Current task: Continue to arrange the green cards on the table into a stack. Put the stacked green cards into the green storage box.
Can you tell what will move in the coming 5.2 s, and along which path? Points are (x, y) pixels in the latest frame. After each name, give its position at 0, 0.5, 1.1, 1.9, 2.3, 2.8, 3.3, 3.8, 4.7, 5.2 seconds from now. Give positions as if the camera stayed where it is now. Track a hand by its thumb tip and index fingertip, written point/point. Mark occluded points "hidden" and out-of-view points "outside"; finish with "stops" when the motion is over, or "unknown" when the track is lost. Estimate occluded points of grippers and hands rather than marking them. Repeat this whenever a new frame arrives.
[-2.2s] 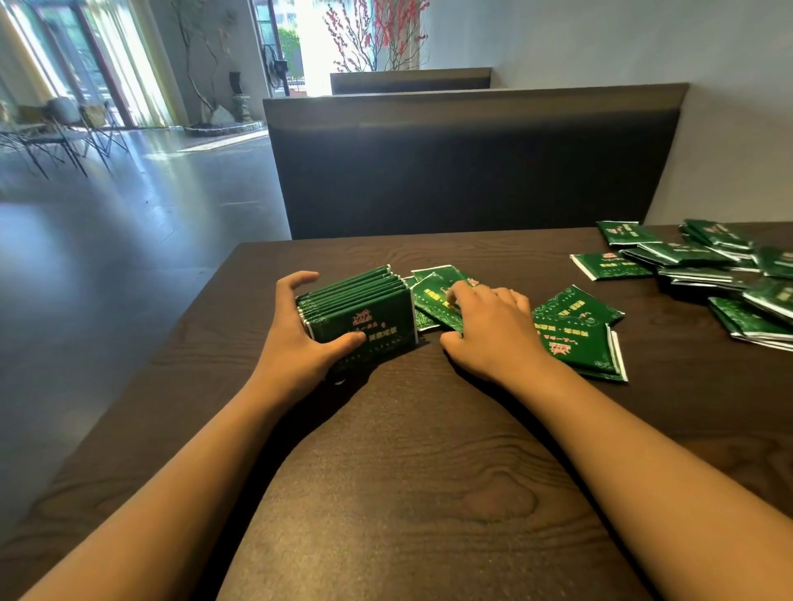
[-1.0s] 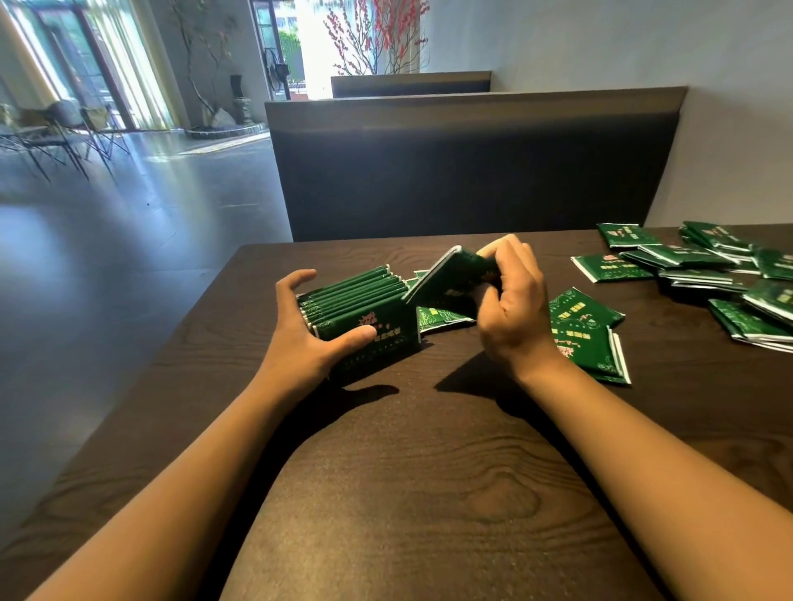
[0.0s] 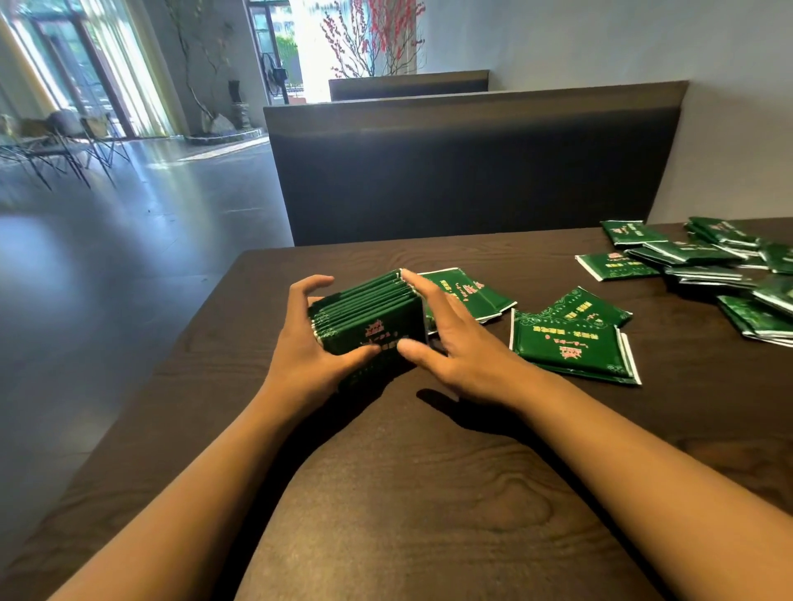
stack of green packets: (368, 322) (364, 319) (364, 321) (366, 318) (361, 314) (368, 318) (384, 331) (383, 334) outside outside
green packet: (480, 299) (481, 302) (456, 291) (487, 282) (409, 337) (388, 339) hidden hidden hidden hidden
left hand: (375, 354)/(335, 282) (376, 354)/(324, 278) (373, 355)/(326, 279) (374, 352)/(327, 277) (395, 348)/(333, 272) (369, 351)/(333, 277) (382, 364)/(348, 282) (383, 374)/(347, 281) outside unknown
right hand: (400, 339)/(403, 271) (440, 332)/(465, 320) (449, 336)/(456, 272) (518, 260)/(499, 254) (432, 319)/(413, 302) (414, 306)/(430, 259) (412, 359)/(405, 267) (411, 355)/(411, 264) outside outside

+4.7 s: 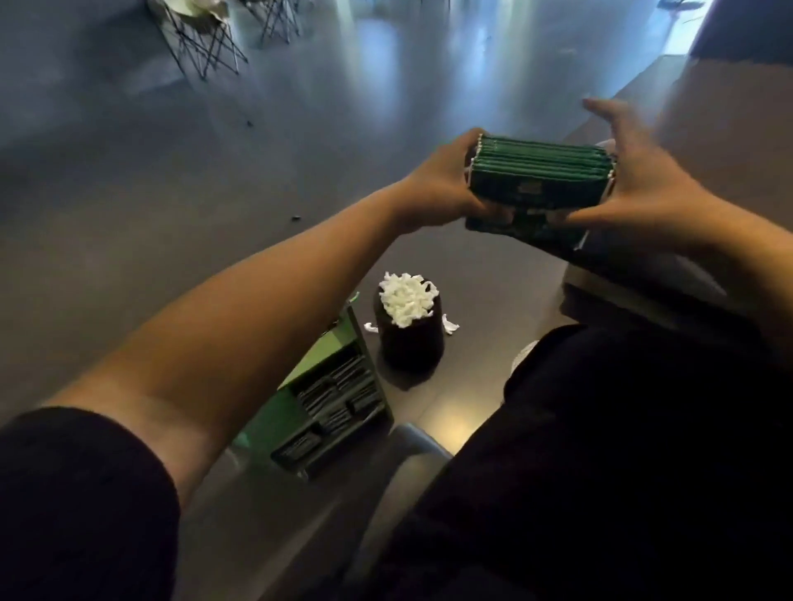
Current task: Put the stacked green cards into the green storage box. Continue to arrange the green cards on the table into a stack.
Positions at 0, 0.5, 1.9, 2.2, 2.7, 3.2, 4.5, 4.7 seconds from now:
stack of green packets: (539, 183) (346, 326) (269, 443) (270, 438) (268, 434) hidden hidden hidden
left hand: (495, 225)/(491, 173) (329, 355)/(338, 311) (278, 443)/(280, 449) (274, 434)/(270, 454) (289, 419)/(311, 434) (365, 254)/(390, 267) outside outside
right hand: (552, 228)/(573, 111) (371, 341)/(357, 266) (267, 435)/(279, 444) (268, 431)/(286, 442) (310, 419)/(309, 429) (383, 270)/(378, 271) outside outside

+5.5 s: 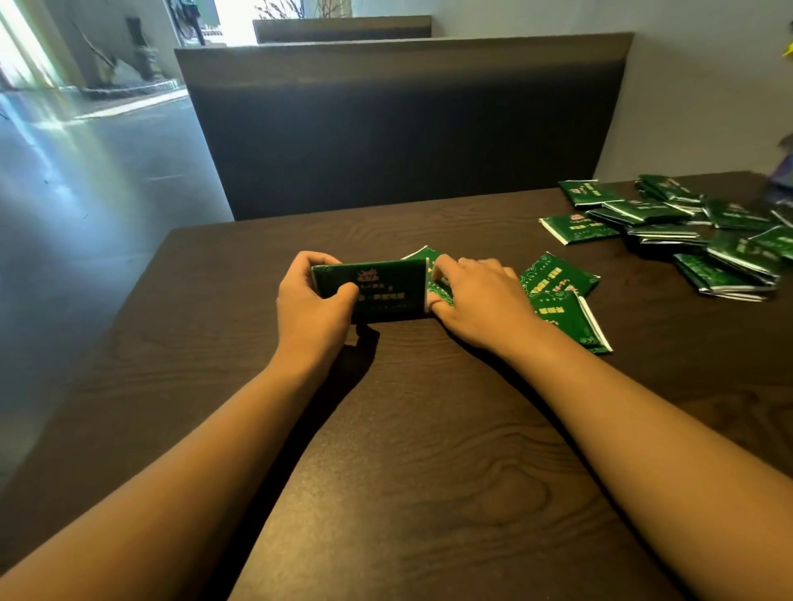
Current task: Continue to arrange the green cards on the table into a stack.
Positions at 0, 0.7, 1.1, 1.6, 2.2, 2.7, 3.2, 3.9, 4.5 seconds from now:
stack of green packets: (372, 291) (366, 282) (366, 291) (384, 300) (385, 281) (383, 282) (364, 275) (389, 279) (369, 276)
green packet: (434, 273) (448, 231) (410, 261) (401, 305) hidden hidden hidden hidden hidden
green packet: (564, 318) (564, 318) (564, 318) (564, 318) (564, 318) (493, 305) (466, 259) (396, 292) hidden
left hand: (349, 287)/(339, 269) (341, 283)/(335, 265) (336, 268)/(348, 269) (397, 274)/(372, 262) (366, 292)/(353, 264) (363, 292)/(352, 265) (345, 287)/(329, 261) (380, 272)/(362, 258) (356, 290)/(333, 253)
right hand: (426, 292)/(437, 276) (477, 248)/(469, 217) (445, 258)/(437, 237) (420, 277)/(409, 237) (508, 262)/(504, 258) (474, 322)/(478, 280) (465, 255)/(479, 182) (425, 289)/(436, 263) (457, 309)/(462, 257)

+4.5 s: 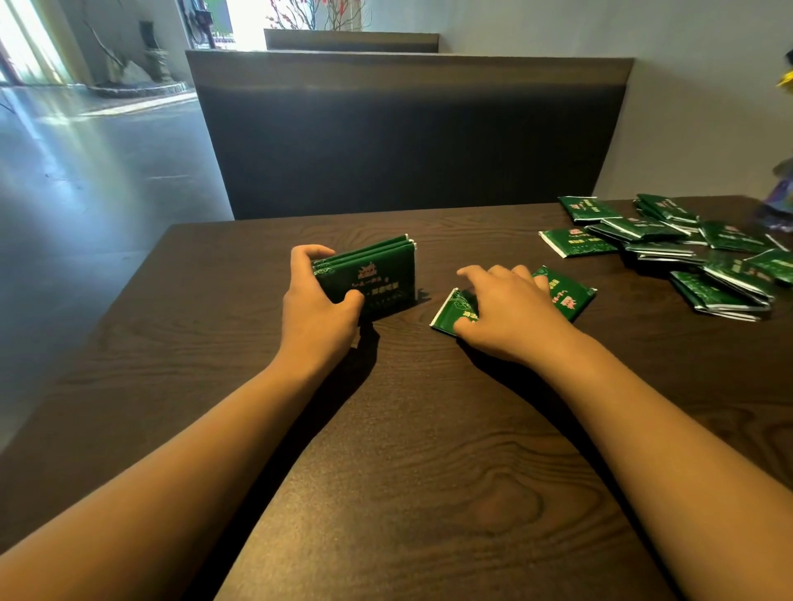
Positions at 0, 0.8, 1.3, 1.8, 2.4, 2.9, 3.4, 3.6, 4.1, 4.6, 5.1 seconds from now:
stack of green packets: (367, 279) (367, 280) (373, 268) (395, 290) (388, 287) (389, 286) (389, 285) (391, 285) (384, 279) (402, 288) (471, 256)
green packet: (471, 315) (445, 288) (399, 299) hidden hidden hidden hidden hidden hidden hidden hidden
green packet: (561, 294) (561, 294) (561, 294) (561, 294) (509, 287) (492, 288) (502, 248) (501, 240) (404, 295) hidden hidden
left hand: (353, 292)/(332, 254) (349, 273)/(334, 253) (383, 294)/(347, 251) (380, 306)/(366, 253) (380, 299)/(361, 263) (379, 297)/(362, 263) (372, 298)/(358, 263) (374, 298)/(360, 262) (383, 297)/(368, 252) (397, 307)/(376, 244) (461, 273)/(445, 228)
right hand: (453, 316)/(461, 265) (469, 257)/(479, 246) (431, 297)/(441, 260) (432, 306)/(434, 239) (452, 306)/(450, 264) (463, 307)/(504, 239) (481, 272)/(527, 202) (490, 242)/(521, 195) (412, 301)/(400, 253) (421, 299)/(443, 222) (510, 219)/(520, 188)

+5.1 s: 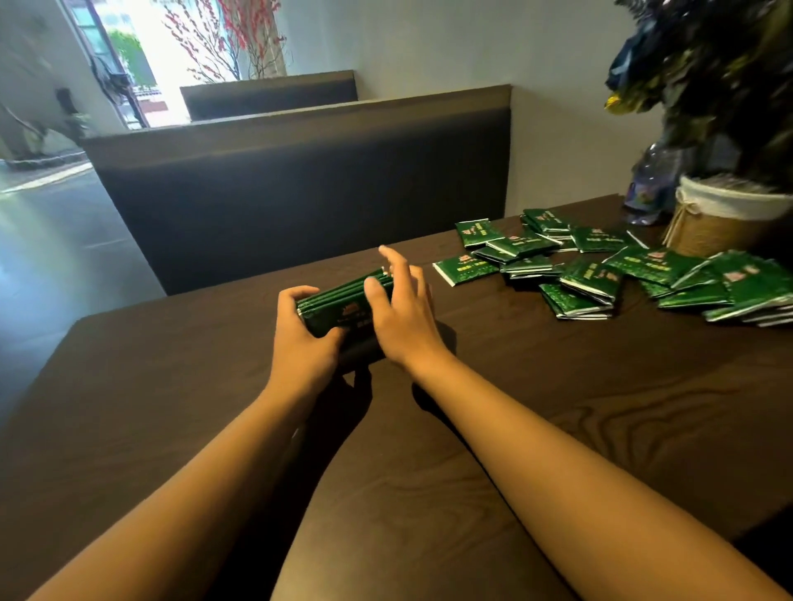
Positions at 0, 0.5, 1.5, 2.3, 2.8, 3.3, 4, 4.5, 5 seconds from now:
stack of green packets: (347, 312) (422, 230) (176, 369) (188, 391) (216, 388) (211, 394) (209, 384) (209, 378) (203, 382)
green packet: (478, 232) (478, 232) (327, 303) (248, 361) (240, 386) hidden hidden hidden hidden
green packet: (465, 269) (465, 269) (311, 364) (303, 369) (296, 375) (296, 375) (293, 378) (290, 379) (253, 393)
small pile of green packets: (523, 257) (519, 261) (372, 344) (309, 395) stops
left hand: (343, 328)/(320, 291) (414, 247)/(396, 217) (172, 392)/(133, 358) (187, 392)/(167, 353) (219, 410)/(165, 349) (229, 412)/(172, 347) (206, 402)/(148, 352) (205, 407)/(155, 355) (203, 393)/(151, 355)
right hand: (371, 276)/(379, 245) (477, 230)/(495, 201) (314, 333)/(340, 313) (281, 366)/(273, 357) (257, 396)/(225, 331) (254, 419)/(193, 354) (312, 365)/(293, 327) (308, 380)/(278, 330) (278, 370)/(270, 355)

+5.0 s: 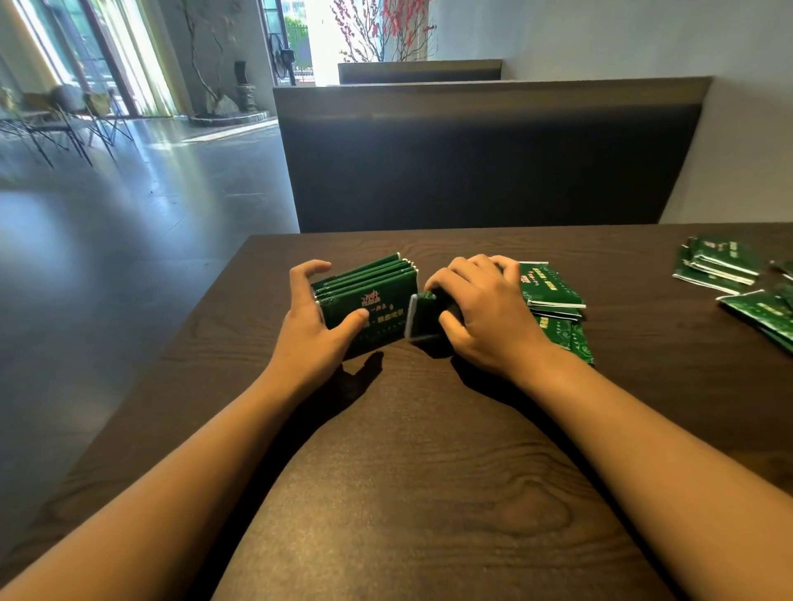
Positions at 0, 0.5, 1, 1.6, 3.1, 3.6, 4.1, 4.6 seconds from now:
stack of green packets: (367, 304) (381, 302) (381, 308) (377, 305) (388, 311) (391, 312) (380, 309) (376, 309)
green packet: (436, 316) (390, 320) hidden hidden hidden hidden hidden hidden
green packet: (548, 284) (548, 284) (548, 284) (501, 284) (396, 322) hidden hidden hidden
green packet: hidden hidden hidden hidden (536, 293) (536, 293) (506, 286) (472, 292)
left hand: (364, 313)/(333, 265) (372, 336)/(348, 262) (377, 334)/(349, 263) (375, 335)/(345, 264) (392, 347)/(357, 262) (386, 346)/(358, 271) (388, 342)/(341, 259) (383, 343)/(338, 260)
right hand: (442, 308)/(431, 294) (409, 305)/(411, 254) (458, 277)/(480, 232) (495, 297)/(499, 282) (415, 332)/(420, 240) (432, 326)/(425, 245) (481, 310)/(482, 284) (475, 304)/(466, 285)

